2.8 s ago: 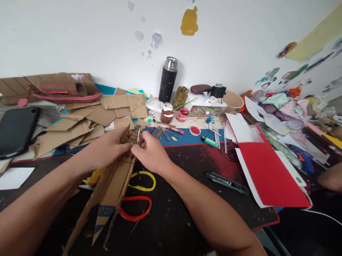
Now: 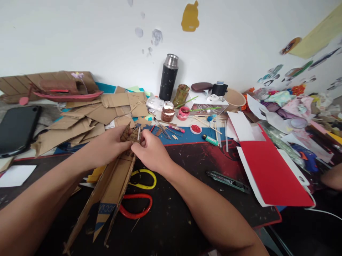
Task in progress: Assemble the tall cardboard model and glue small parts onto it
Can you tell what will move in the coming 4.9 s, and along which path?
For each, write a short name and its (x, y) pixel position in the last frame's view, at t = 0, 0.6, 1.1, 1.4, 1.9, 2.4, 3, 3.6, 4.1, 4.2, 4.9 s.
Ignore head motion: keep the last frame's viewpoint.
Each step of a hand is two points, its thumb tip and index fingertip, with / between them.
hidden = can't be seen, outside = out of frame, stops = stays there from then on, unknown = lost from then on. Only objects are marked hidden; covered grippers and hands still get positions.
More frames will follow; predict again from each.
right hand: (130, 145)/(140, 144) (130, 144)/(140, 144) (132, 146)/(140, 144) (132, 147)/(138, 143) (130, 147)/(133, 142) (129, 147)/(132, 141) stops

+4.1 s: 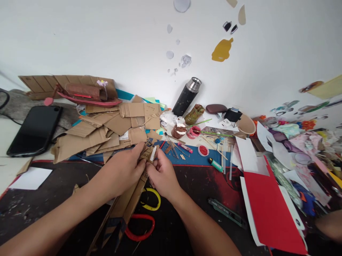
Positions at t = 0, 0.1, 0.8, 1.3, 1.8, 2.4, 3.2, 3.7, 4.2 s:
long cardboard boat hull model: (126, 196) (126, 196) (125, 197) (124, 196) (123, 196) (121, 197) (121, 200) stops
right hand: (143, 164)/(143, 156) (142, 164)/(143, 156) (142, 164)/(143, 156) (142, 163)/(146, 160) (144, 162)/(151, 164) (144, 163)/(150, 165) stops

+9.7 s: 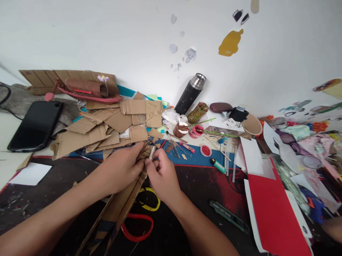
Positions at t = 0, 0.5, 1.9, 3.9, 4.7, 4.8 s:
long cardboard boat hull model: (120, 198) (120, 199) (125, 198) (130, 203) (139, 199) (140, 201)
left hand: (142, 159)/(142, 158) (143, 159)/(143, 159) (146, 158)/(144, 157) (152, 152)/(149, 150) (152, 152)/(145, 151) (152, 151)/(146, 151)
right hand: (143, 161)/(150, 164) (144, 161)/(150, 164) (146, 158)/(152, 162) (148, 153)/(153, 159) (149, 151)/(153, 159) (150, 150)/(153, 159)

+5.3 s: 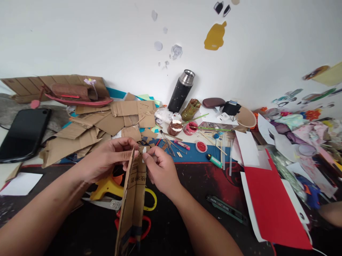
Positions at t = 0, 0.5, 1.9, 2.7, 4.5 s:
long cardboard boat hull model: (133, 198) (131, 198) (131, 199) (121, 205) (124, 203)

